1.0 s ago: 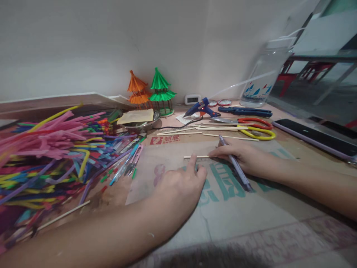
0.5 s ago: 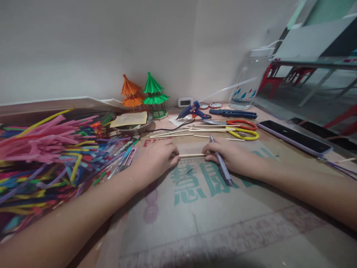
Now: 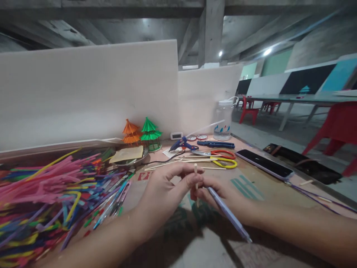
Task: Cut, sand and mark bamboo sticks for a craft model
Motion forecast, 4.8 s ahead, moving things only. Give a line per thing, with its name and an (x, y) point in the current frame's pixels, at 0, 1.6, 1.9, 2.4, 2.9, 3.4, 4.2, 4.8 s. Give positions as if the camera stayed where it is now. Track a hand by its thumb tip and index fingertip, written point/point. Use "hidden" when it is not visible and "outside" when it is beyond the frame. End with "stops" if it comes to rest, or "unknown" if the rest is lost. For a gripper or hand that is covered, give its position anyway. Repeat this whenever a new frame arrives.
bamboo stick: (196, 183) (179, 157) (179, 157) (177, 156) (178, 158) (180, 161) (178, 159) (174, 157)
purple pen: (229, 214) (185, 192) stops
scissors with red and yellow handles: (214, 158) hidden (209, 151) (218, 142) (209, 173) (208, 178) (210, 175) (215, 166)
left hand: (200, 173)/(202, 178) (178, 161)/(182, 165) (178, 162)/(183, 164) (176, 160)/(180, 164) (177, 163)/(182, 164) (180, 166)/(185, 169) (177, 163)/(182, 168) (175, 157)/(175, 156)

